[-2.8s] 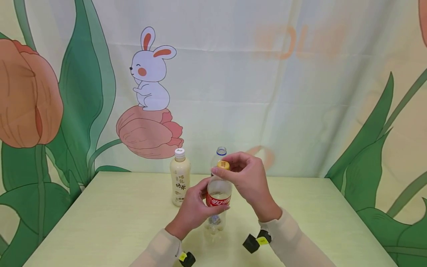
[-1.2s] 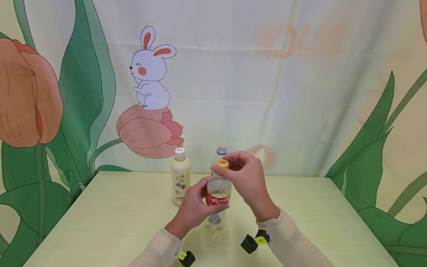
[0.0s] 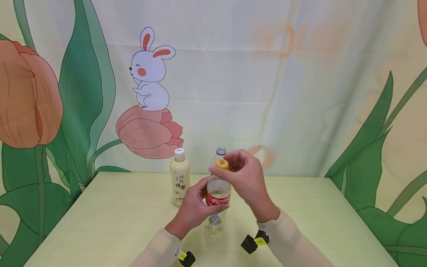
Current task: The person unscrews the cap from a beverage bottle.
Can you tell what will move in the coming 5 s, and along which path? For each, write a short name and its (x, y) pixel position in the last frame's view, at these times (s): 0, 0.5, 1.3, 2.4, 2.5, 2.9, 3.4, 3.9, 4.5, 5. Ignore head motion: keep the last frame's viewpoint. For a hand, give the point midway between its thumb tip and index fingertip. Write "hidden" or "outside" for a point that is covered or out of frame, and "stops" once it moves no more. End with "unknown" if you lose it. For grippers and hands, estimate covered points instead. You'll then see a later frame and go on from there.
clear Coca-Cola bottle with red label: (218, 199) (218, 200) (219, 200) (221, 201) (221, 201) (221, 201) (219, 200) (223, 199) (233, 196) (243, 187)
yellow bottle cap: (222, 164) (222, 165) (222, 165) (223, 164) (224, 164) (224, 165) (223, 165) (229, 162) (250, 164) (259, 183)
left hand: (219, 184) (219, 185) (220, 185) (221, 186) (222, 186) (221, 186) (220, 185) (223, 185) (233, 182) (241, 175)
right hand: (213, 161) (212, 161) (213, 163) (214, 160) (214, 160) (214, 160) (214, 163) (220, 160) (239, 161) (247, 179)

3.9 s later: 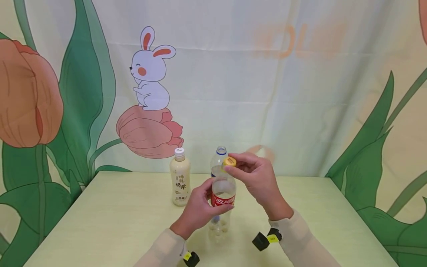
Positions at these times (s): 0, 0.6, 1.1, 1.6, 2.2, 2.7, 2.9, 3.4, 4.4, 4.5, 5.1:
clear Coca-Cola bottle with red label: (223, 199) (233, 195) (243, 187) (255, 180) (256, 177) stops
yellow bottle cap: (229, 162) (250, 163) (259, 183) (252, 212) (255, 222) stops
left hand: (223, 185) (233, 182) (241, 175) (250, 171) (251, 167) (251, 167) (251, 167) (250, 171) (242, 177) (242, 178) (235, 188)
right hand: (220, 159) (239, 161) (247, 179) (242, 205) (244, 214) (245, 215) (245, 215) (245, 215) (244, 207) (244, 205) (237, 203)

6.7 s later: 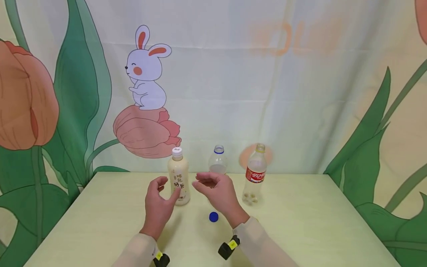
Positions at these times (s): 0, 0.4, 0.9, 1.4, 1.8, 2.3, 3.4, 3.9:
cream milk tea bottle with white cap: (179, 177) (179, 177) (178, 178) (179, 178) (179, 177) (178, 177) (189, 188) (204, 201)
left hand: (173, 177) (175, 172) (179, 171) (180, 171) (180, 172) (181, 172) (191, 182) (204, 194)
right hand: (191, 175) (184, 159) (178, 147) (175, 146) (174, 147) (174, 148) (183, 157) (198, 168)

